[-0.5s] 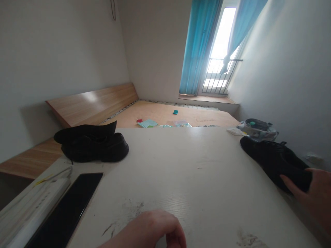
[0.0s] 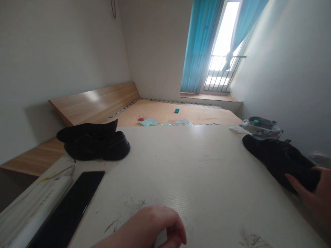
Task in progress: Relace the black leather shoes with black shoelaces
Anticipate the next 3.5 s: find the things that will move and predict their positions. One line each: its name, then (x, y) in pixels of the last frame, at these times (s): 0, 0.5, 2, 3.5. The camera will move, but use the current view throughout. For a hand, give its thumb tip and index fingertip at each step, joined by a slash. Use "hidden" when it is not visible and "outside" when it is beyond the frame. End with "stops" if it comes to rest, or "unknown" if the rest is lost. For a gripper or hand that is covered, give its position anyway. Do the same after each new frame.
black leather shoe: (97, 147) (97, 147) (97, 147) (177, 213)
black insole: (89, 130) (89, 130) (89, 130) (186, 192)
left hand: outside/(190, 242) (174, 238)/(183, 246) (169, 237)/(179, 242) (158, 188)/(150, 205)

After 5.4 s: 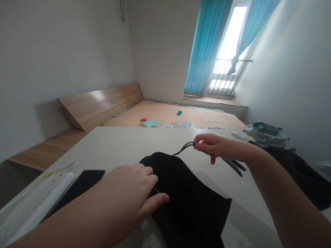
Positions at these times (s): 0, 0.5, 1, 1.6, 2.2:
black leather shoe: (173, 217) (189, 213) (184, 208) stops
black insole: (189, 192) (184, 163) (190, 171) (189, 169) (191, 166)
black shoelace: (209, 149) (214, 197) stops
left hand: (169, 194)/(155, 198) (173, 200)/(174, 185) (165, 179)/(170, 181) (162, 185)/(169, 194) (156, 198)/(170, 186)
right hand: (192, 148)/(195, 152) (187, 133)/(183, 162) (187, 162)/(188, 166) (192, 187)/(185, 165) (190, 177)/(188, 163)

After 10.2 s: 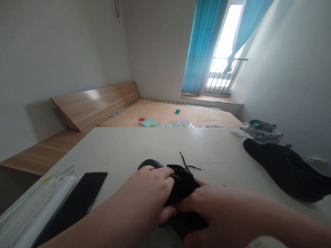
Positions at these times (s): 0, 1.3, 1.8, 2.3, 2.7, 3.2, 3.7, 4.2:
black leather shoe: (179, 195) hidden (176, 205) (176, 205) (176, 205) (183, 204) stops
black shoelace: (189, 167) (197, 189) (181, 168) (153, 121) (172, 164) (174, 159) (174, 161) (171, 156)
right hand: (189, 234)/(177, 224) (185, 169)/(185, 172) (169, 160)/(179, 162) (224, 125)/(222, 114) (187, 166)/(191, 172) (192, 169)/(190, 167) (195, 168)/(195, 172) (191, 184)/(193, 188)

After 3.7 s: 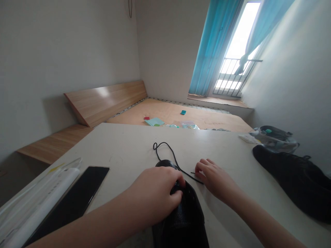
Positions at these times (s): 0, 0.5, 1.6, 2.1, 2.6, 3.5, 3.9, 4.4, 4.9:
black shoelace: (176, 163) (173, 157) stops
left hand: (179, 193)/(185, 191) (177, 192)/(183, 187) (180, 184)/(180, 189) (179, 184)/(179, 187) (180, 189)/(184, 186) stops
right hand: (198, 172)/(198, 176) (193, 189)/(194, 193) (188, 187)/(190, 191) (193, 181)/(190, 182) (199, 198)/(199, 205) (190, 188)/(193, 195) (188, 185)/(192, 193) (192, 185)/(194, 192) (185, 184)/(189, 188)

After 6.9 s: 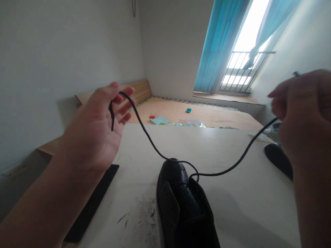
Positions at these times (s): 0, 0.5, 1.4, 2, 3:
black shoelace: (197, 175) (174, 164) (155, 177) (165, 186) (186, 169)
left hand: (119, 85)/(128, 112) (177, 141)/(170, 159) (161, 167)/(165, 172) (151, 187)/(147, 198) (172, 147)/(182, 146)
right hand: (299, 82)/(265, 97) (170, 156)/(161, 170) (162, 172)/(170, 178) (180, 189)/(174, 196) (186, 143)/(186, 148)

